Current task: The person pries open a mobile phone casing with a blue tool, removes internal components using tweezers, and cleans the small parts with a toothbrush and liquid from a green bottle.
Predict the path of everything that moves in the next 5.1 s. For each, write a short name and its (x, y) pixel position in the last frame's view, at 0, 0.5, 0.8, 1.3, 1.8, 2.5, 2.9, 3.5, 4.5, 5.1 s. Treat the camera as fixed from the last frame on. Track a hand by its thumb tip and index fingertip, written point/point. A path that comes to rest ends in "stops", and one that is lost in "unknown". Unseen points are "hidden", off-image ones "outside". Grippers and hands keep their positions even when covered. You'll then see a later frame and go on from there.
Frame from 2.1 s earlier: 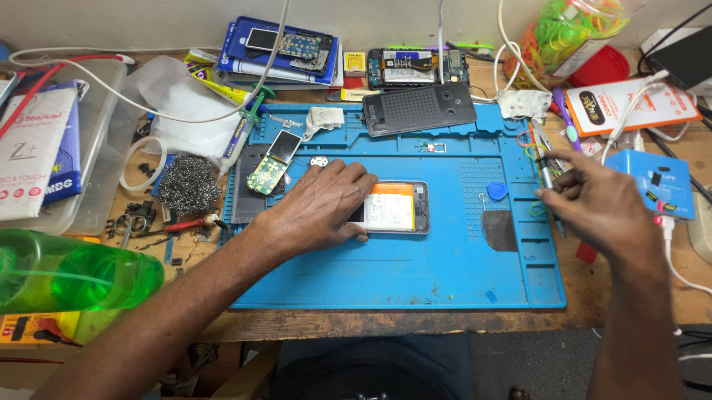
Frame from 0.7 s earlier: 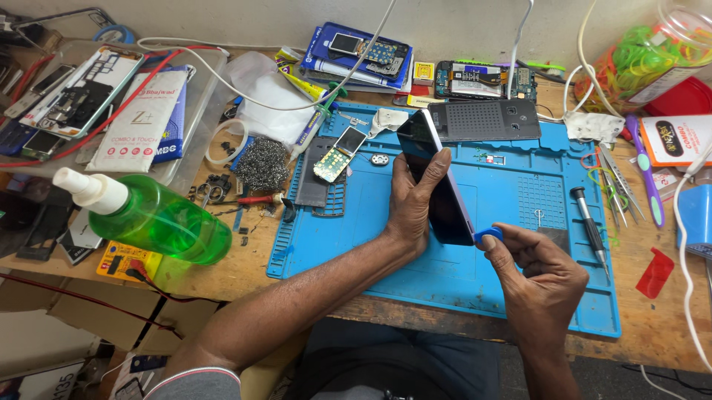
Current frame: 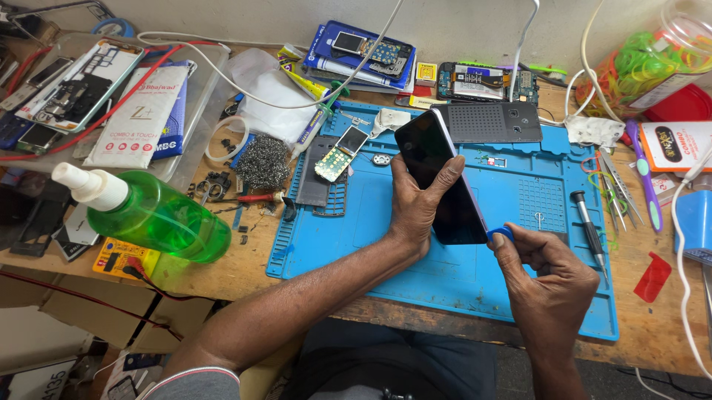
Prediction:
purple smartphone with exposed battery: (441, 178) (447, 178) (448, 177) (450, 178) (452, 179) (458, 184) (472, 196) (485, 195) (518, 198) (507, 192)
blue plastic pry pick: (500, 234) (502, 236) (503, 234) (504, 233) (504, 231) (501, 205) (516, 147) (541, 142) (578, 188) (539, 181)
left hand: (460, 169)/(429, 152) (470, 171)/(431, 149) (471, 172)/(432, 150) (476, 173)/(434, 148) (480, 173)/(434, 147) (487, 183)/(445, 156) (491, 189)/(456, 164) (502, 193)/(465, 160) (531, 194)/(530, 170) (526, 193)/(525, 164)
right hand: (498, 239)/(508, 227) (501, 241)/(510, 229) (501, 239)/(512, 229) (501, 237)/(512, 228) (499, 234)/(510, 226) (496, 205)/(508, 210) (510, 155)/(520, 154) (534, 147)/(549, 154) (579, 189)/(593, 172) (543, 176)/(548, 167)

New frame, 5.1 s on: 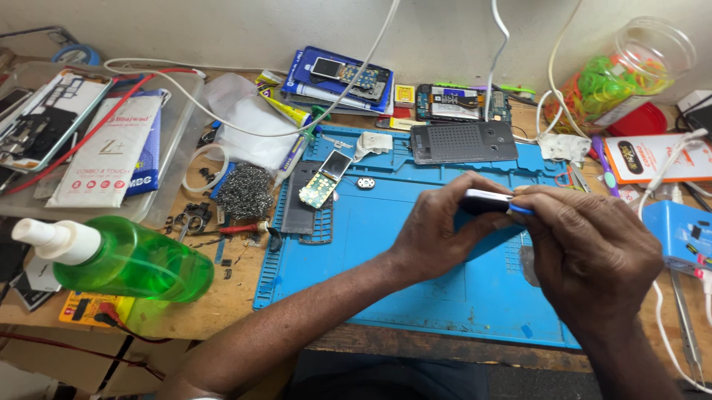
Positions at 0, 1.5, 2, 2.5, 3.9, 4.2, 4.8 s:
purple smartphone with exposed battery: (489, 220) (507, 247) (459, 246) (440, 246) (439, 242) (441, 250) (440, 248)
blue plastic pry pick: (520, 209) (571, 228) (517, 245) (502, 248) (403, 241) (375, 239) (404, 239)
left hand: (508, 221)/(505, 193) (497, 263)/(490, 241) (456, 248)/(464, 240) (413, 255)/(416, 234) (408, 246)/(412, 233) (403, 253)/(404, 225) (413, 252)/(410, 244)
right hand: (523, 206)/(528, 199) (559, 221)/(562, 228) (512, 243)/(517, 235) (499, 248)/(505, 240) (408, 236)/(405, 232) (386, 234)/(380, 227) (404, 236)/(406, 229)

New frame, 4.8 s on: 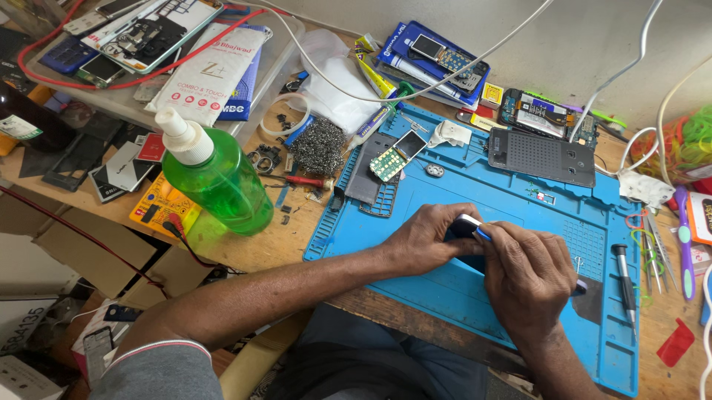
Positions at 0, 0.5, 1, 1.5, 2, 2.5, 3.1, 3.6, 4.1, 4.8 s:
purple smartphone with exposed battery: (512, 253) (514, 248) (536, 253) (565, 266) (560, 267) (549, 254) (544, 239) (550, 243) (570, 244) (558, 249)
blue plastic pry pick: (483, 234) (542, 230) (588, 233) (626, 258) (652, 249) (621, 244) (615, 200) (629, 223) (637, 242) (599, 233)
left hand: (482, 250)/(479, 241) (516, 253)/(529, 220) (563, 250)/(563, 224) (597, 270)/(600, 245) (604, 272)/(614, 238) (586, 247)/(589, 224) (585, 222)/(585, 201) (601, 243)/(609, 220) (604, 254)/(617, 234) (590, 265)/(594, 246)
right hand: (482, 232)/(490, 225) (535, 222)/(545, 220) (581, 224)/(586, 226) (622, 247)/(625, 252) (638, 247)/(639, 247) (609, 238)/(607, 245) (606, 194)/(609, 204) (625, 228)/(635, 219) (641, 251)/(652, 234) (618, 240)/(614, 222)

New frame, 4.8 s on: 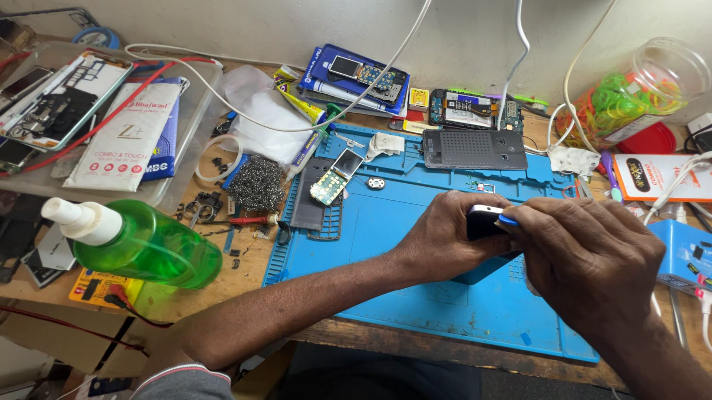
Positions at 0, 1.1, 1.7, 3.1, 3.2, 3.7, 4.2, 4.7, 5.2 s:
purple smartphone with exposed battery: (487, 239) (446, 206) (464, 195) (449, 191) (447, 189) (466, 193) (468, 192) (468, 192) (454, 194)
blue plastic pry pick: (507, 220) (490, 233) hidden hidden (496, 234) stops
left hand: (516, 248)/(517, 230) (416, 148)/(465, 176) (464, 207)/(446, 133) (412, 169)/(470, 171) (415, 170)/(464, 169) (471, 209)/(439, 139) (476, 232)/(444, 140) (478, 241)/(445, 142) (452, 225)/(445, 151)
right hand: (527, 222)/(516, 207) (489, 231)/(492, 215) (468, 243)/(473, 208) (426, 264)/(463, 217) (434, 261)/(452, 224) (476, 260)/(479, 213) (477, 257)/(486, 206) (480, 257)/(482, 204) (468, 246)/(479, 203)

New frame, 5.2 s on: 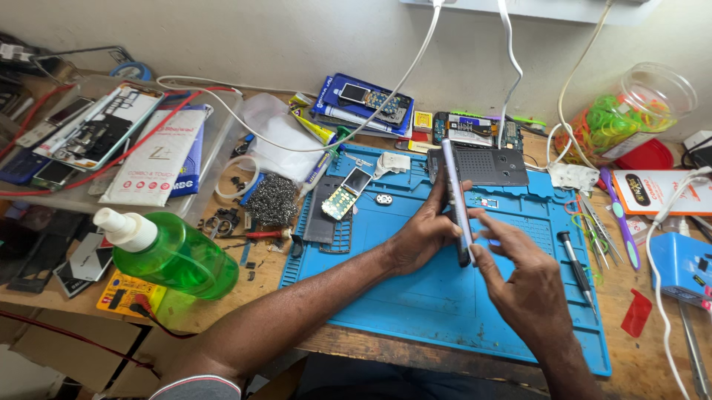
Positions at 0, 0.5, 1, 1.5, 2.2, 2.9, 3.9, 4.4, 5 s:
purple smartphone with exposed battery: (457, 202) (452, 212) (458, 219) (456, 220) (480, 225) (451, 208) (452, 201) (444, 204) (434, 199)
left hand: (456, 232)/(448, 164) (459, 215)/(476, 183) (468, 225)/(480, 203) (466, 217)/(472, 211) (432, 180)/(493, 208) (454, 190)/(446, 151) (462, 198)/(424, 145) (459, 204)/(420, 150) (436, 203)/(412, 157)
right hand: (471, 251)/(481, 210) (475, 239)/(483, 216) (482, 243)/(489, 232) (482, 238)/(486, 231) (522, 224)/(521, 209) (466, 220)/(461, 203) (463, 222)/(457, 198) (449, 252)/(452, 198) (449, 263)/(463, 196)

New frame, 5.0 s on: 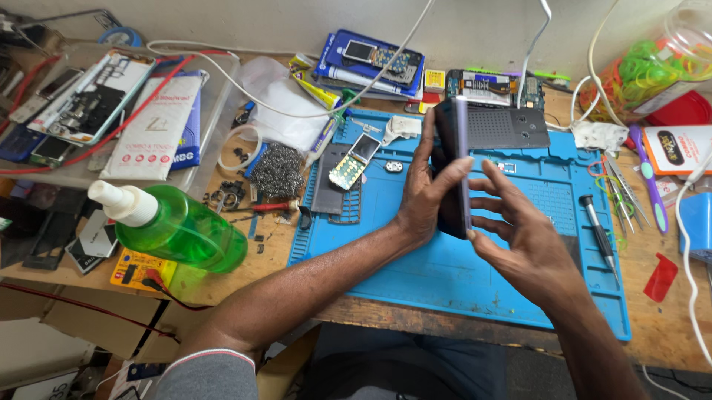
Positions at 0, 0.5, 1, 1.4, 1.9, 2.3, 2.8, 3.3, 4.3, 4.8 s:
purple smartphone with exposed battery: (454, 169) (458, 172) (449, 226) (445, 215) (462, 228) (459, 230) (459, 230) (451, 228) stops
left hand: (457, 173)/(429, 122) (391, 133)/(448, 107) (412, 221)/(457, 220) (404, 231)/(452, 209) (406, 257)/(413, 181) (407, 249)/(422, 183) (408, 246)/(424, 186) (409, 248)/(424, 193) (411, 249)/(424, 226) (412, 251)/(424, 225)
right hand: (471, 237)/(486, 164) (468, 246)/(510, 174) (512, 221)/(515, 146) (451, 275)/(475, 200) (500, 270)/(482, 198) (492, 276)/(482, 199) (477, 255)/(473, 216) (450, 234)/(445, 202) (455, 214)/(454, 197) (454, 236)/(448, 210)

